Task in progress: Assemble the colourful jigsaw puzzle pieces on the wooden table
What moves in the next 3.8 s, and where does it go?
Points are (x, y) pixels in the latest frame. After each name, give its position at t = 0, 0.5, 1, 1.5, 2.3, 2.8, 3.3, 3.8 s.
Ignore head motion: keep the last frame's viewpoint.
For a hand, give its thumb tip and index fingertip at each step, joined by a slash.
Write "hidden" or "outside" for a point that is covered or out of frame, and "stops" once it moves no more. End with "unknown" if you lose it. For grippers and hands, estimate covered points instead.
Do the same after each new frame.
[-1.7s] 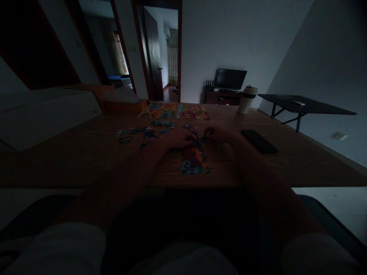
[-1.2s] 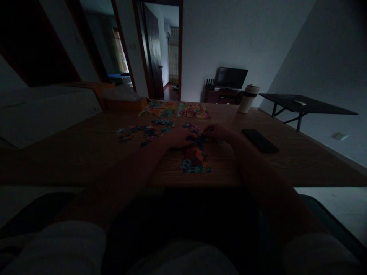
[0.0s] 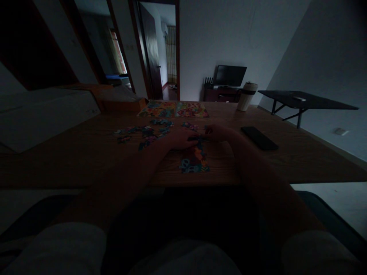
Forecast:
dark blue puzzle piece: (202, 137) (203, 138) (202, 138) (202, 139) (201, 143) (202, 145) stops
left hand: (198, 143)/(200, 138) (199, 143)/(200, 138) (197, 142)/(198, 140) (197, 142)/(198, 141) (195, 143)/(197, 140) (196, 142)/(196, 141) (194, 144)/(195, 140) (169, 113)/(169, 111)
right hand: (202, 138)/(205, 136) (203, 141)/(202, 135) (203, 142)/(201, 136) (202, 142)/(200, 138) (206, 150)/(201, 144) (206, 149)/(201, 147) (220, 123)/(219, 123) (218, 129)/(220, 124)

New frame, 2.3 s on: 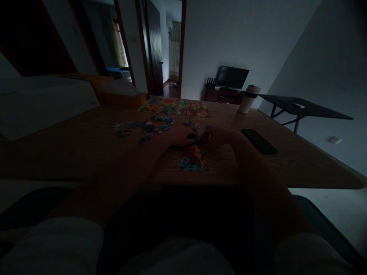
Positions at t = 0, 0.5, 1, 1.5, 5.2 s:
left hand: (195, 142)/(197, 139) (196, 141)/(196, 140) (194, 143)/(195, 139) (171, 110)/(170, 108) unknown
right hand: (206, 149)/(201, 144) (206, 149)/(201, 146) (221, 123)/(220, 123) (218, 129)/(220, 125) (205, 129)/(206, 130)

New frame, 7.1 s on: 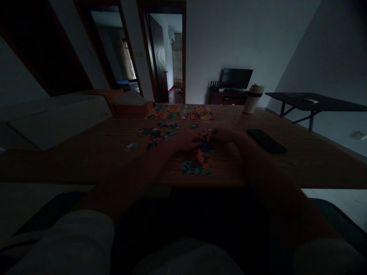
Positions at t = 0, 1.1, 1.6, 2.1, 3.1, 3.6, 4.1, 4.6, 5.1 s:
teal patterned puzzle piece: hidden hidden hidden (159, 138) (172, 142) (178, 152) (175, 160) (178, 166) (181, 162)
left hand: (201, 143)/(203, 141) (203, 148)/(204, 145) (177, 119)/(177, 117) (163, 136)/(162, 131) (177, 138)/(175, 135) (182, 150)/(174, 146) (175, 155)/(171, 151) (177, 163)/(174, 161) (177, 163)/(178, 161)
right hand: (209, 138)/(210, 142) (208, 143)/(209, 141) (217, 128)/(216, 128) (213, 131)/(213, 131) (210, 132)/(209, 132) (211, 133)/(210, 133) stops

